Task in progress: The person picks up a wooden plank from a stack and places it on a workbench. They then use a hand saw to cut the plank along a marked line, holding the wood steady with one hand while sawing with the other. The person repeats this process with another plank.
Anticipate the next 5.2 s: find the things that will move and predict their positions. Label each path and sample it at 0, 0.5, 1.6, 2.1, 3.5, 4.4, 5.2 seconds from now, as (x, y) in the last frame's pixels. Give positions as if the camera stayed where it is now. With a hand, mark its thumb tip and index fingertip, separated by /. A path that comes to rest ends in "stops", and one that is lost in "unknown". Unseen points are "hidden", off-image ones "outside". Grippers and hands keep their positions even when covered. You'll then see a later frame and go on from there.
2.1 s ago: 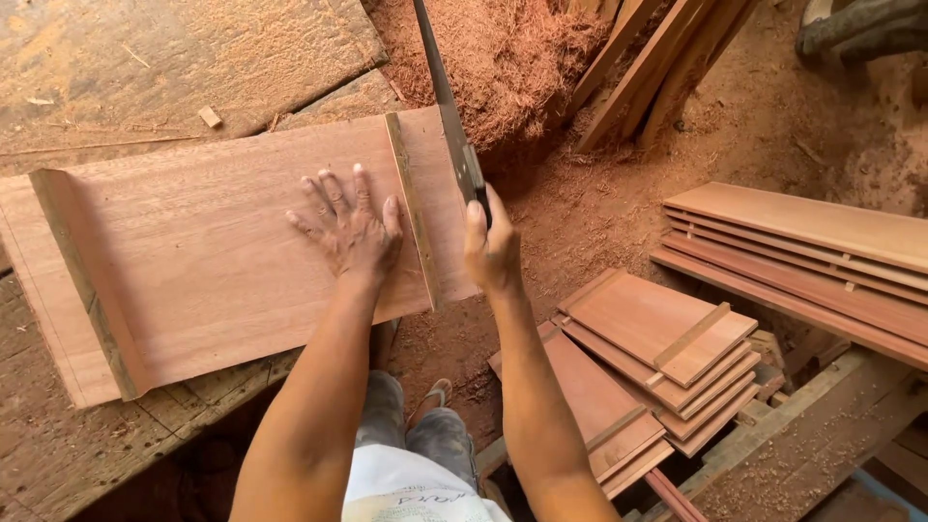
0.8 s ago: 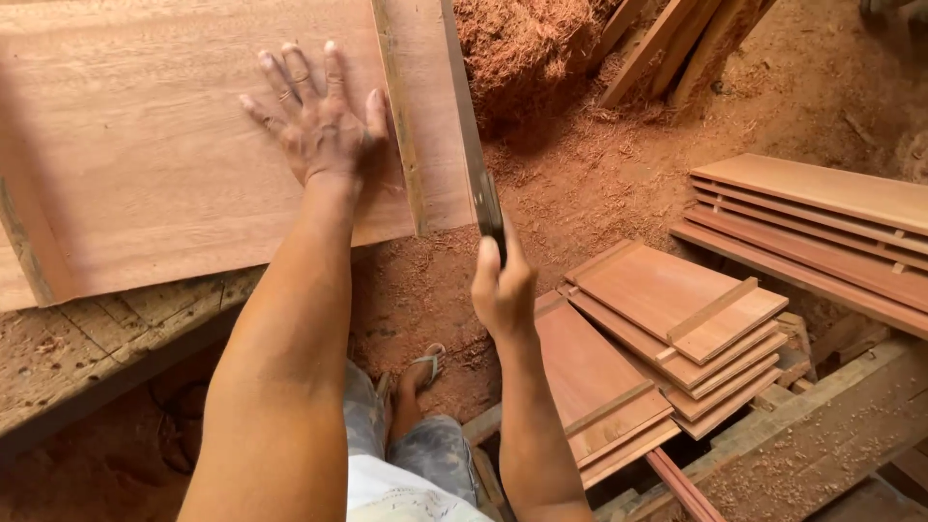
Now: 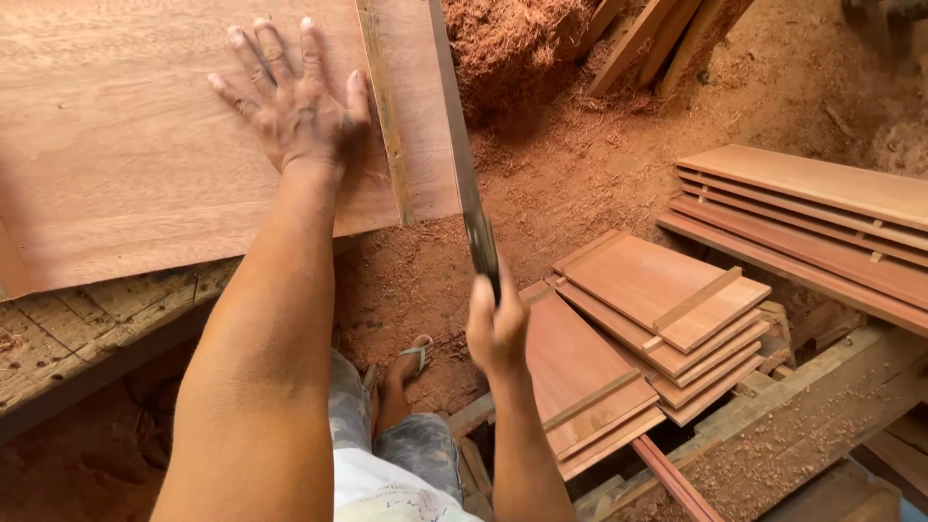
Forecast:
hand saw: (463, 160) (462, 106) (462, 101) (475, 202) (478, 218) (466, 103) (469, 101)
right hand: (483, 280)/(483, 248) (481, 210)/(478, 181) (477, 207)/(474, 182) (495, 323)/(497, 286) (499, 347)/(502, 312) (482, 216)/(481, 189) (483, 203)/(486, 173)

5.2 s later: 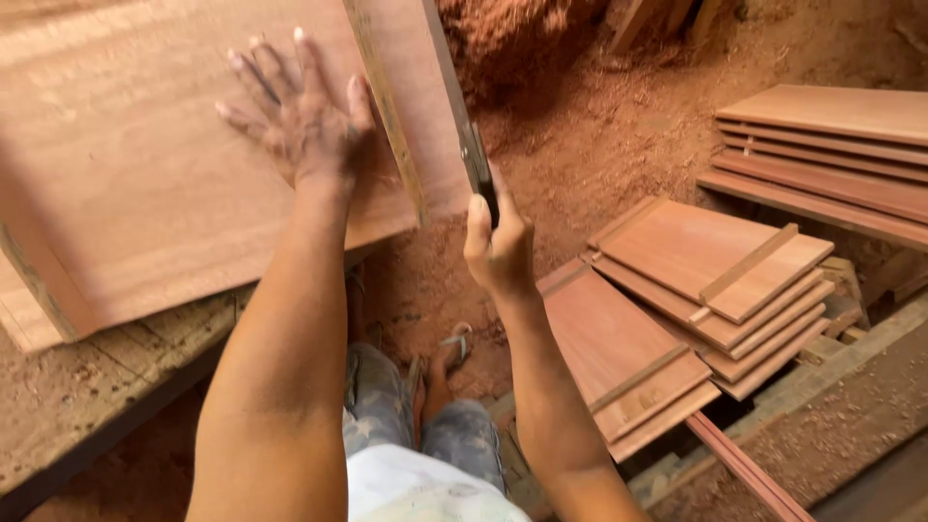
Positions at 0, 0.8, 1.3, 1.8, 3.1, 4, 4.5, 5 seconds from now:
hand saw: (458, 104) (483, 222) (478, 210) (462, 138) (456, 123) (473, 169) (475, 165) (461, 104)
left hand: (357, 78)/(294, 27) (345, 73)/(286, 23) (348, 73)/(290, 22) (339, 67)/(285, 21) (347, 74)/(289, 26) (357, 75)/(298, 28) stops
right hand: (482, 202)/(483, 173) (521, 344)/(511, 312) (511, 324)/(511, 291) (489, 226)/(489, 196) (484, 218)/(480, 191) (510, 297)/(506, 268) (507, 276)/(505, 244) (489, 206)/(491, 173)

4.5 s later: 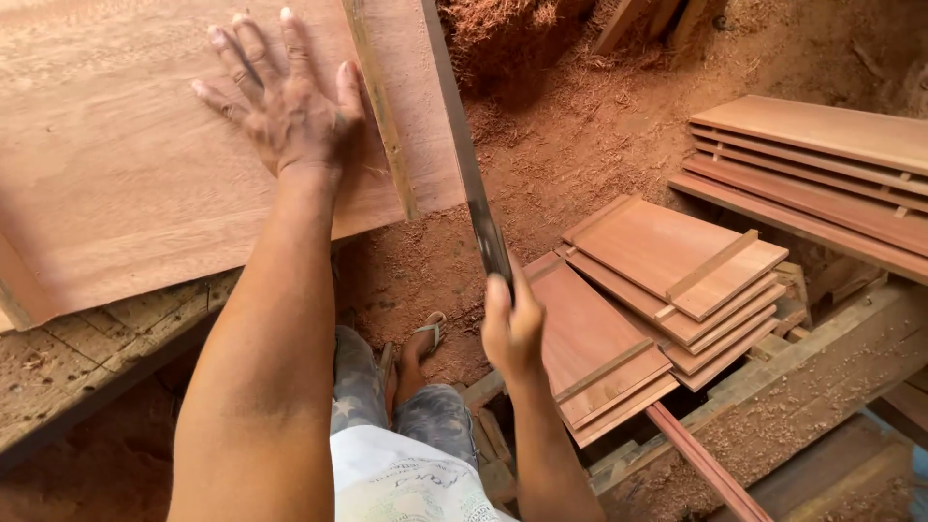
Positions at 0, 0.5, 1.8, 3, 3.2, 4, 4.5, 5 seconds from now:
hand saw: (465, 157) (451, 93) (456, 91) (462, 126) (454, 92) (453, 117) (477, 241) (464, 158)
right hand: (496, 272)/(495, 239) (479, 200)/(482, 166) (481, 180)/(477, 148) (487, 250)/(491, 216) (481, 189)/(483, 154) (481, 204)/(481, 170) (514, 371)/(516, 337) (481, 250)/(487, 216)

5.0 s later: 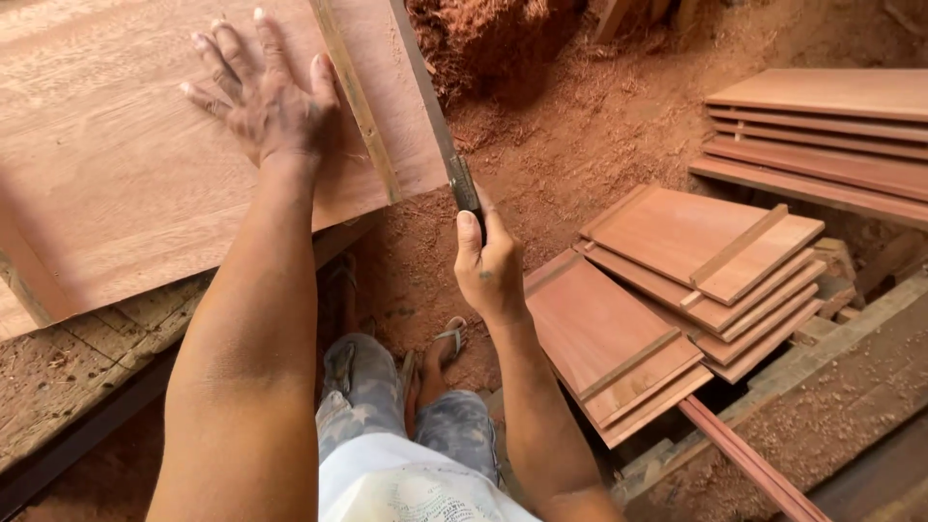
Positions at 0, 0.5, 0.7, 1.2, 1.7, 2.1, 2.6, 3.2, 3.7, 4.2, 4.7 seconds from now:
wooden panel with two battens: (203, 130) (184, 128) (182, 108) (174, 126) (189, 127) (168, 120) (172, 121) (167, 121) (174, 105) (171, 112) (159, 108)
hand saw: (439, 123) (476, 227) (433, 77) (458, 193) (424, 74) (474, 210) (427, 84) (408, 36) (471, 206) (424, 90) (417, 64)
left hand: (321, 56)/(254, 8) (319, 54)/(251, 1) (316, 52)/outside (312, 42)/outside (316, 47)/outside (317, 40)/outside (315, 33)/outside (310, 31)/outside (310, 33)/outside (302, 32)/outside (302, 27)/outside
right hand: (466, 214)/(470, 183) (519, 357)/(526, 321) (465, 194)/(467, 164) (496, 313)/(502, 276) (460, 176)/(461, 143) (520, 342)/(521, 306) (465, 200)/(471, 166) (445, 129)/(446, 97) (515, 332)/(518, 297) (462, 200)/(465, 163) (462, 202)/(466, 170)

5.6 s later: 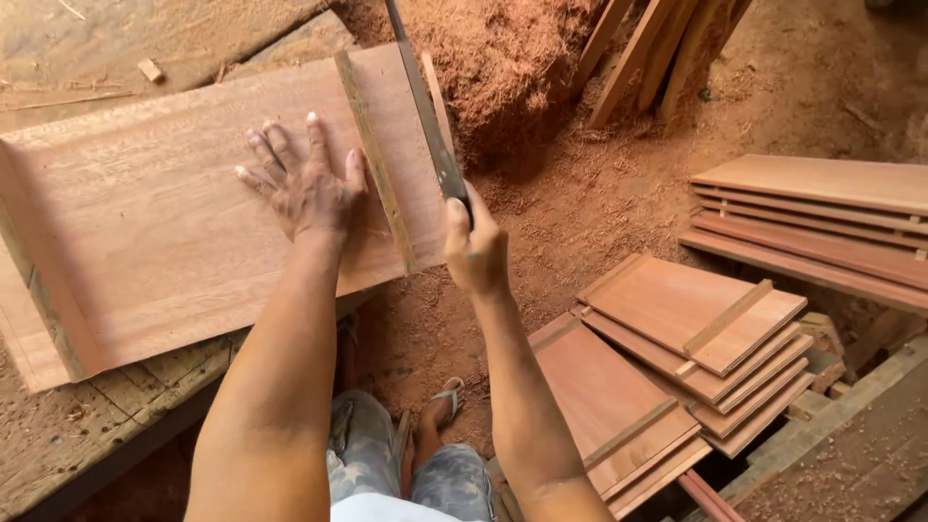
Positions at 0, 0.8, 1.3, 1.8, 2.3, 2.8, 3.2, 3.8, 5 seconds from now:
wooden panel with two battens: (229, 210) (236, 203) (199, 212) (228, 227) (215, 264) (175, 284) (58, 305) outside (92, 296)
hand saw: (432, 128) (497, 347) (541, 367) (558, 447) (528, 411) (556, 384) (582, 376) (581, 358) (571, 374)
left hand: (358, 152)/(313, 113) (356, 153)/(315, 116) (343, 147)/(299, 110) (287, 146)/(216, 95) (277, 215)/(198, 157) (293, 322)/(321, 261) (179, 318)/(209, 253) (119, 294)/(168, 222) (185, 333)/(220, 261)
right hand: (463, 211)/(449, 202) (508, 392)/(529, 363) (533, 431)/(546, 402) (556, 521)/(574, 502) (532, 495)/(546, 472) (564, 461)/(575, 438) (591, 438)/(598, 418) (597, 420)/(602, 400) (586, 433)/(597, 407)

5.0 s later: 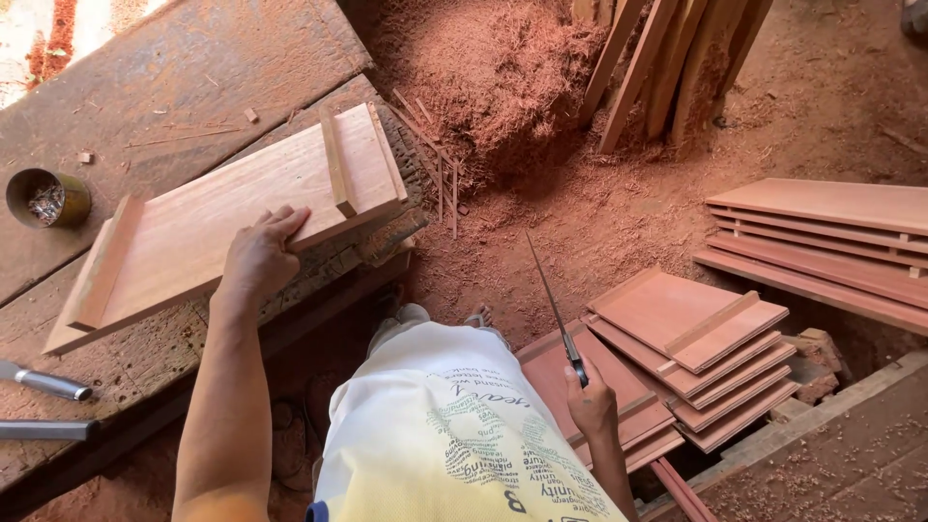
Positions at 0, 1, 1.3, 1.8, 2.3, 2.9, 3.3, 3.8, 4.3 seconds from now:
wooden panel with two battens: (235, 220) (198, 252) (217, 179) (290, 196) (284, 199) (278, 194) (262, 162) (261, 153) (269, 188)
hand saw: (560, 322) (595, 300) (579, 297) (551, 285) (526, 239) (530, 242) (546, 284) (532, 264) (526, 257)
left hand: (283, 252)/(308, 207) (235, 234)/(230, 235) (206, 117)/(174, 149) (279, 113)/(264, 140) (322, 102)/(299, 126) (318, 100)/(296, 119) (315, 97)/(293, 107) (321, 103)/(299, 111) (316, 113)/(295, 129)
right hand: (568, 367)/(580, 351) (605, 364)/(614, 347) (585, 364)/(595, 349) (557, 350)/(565, 345) (542, 308)/(548, 307) (546, 300)/(550, 303) (563, 319)/(574, 324) (541, 282)/(555, 291) (541, 301)/(557, 302)

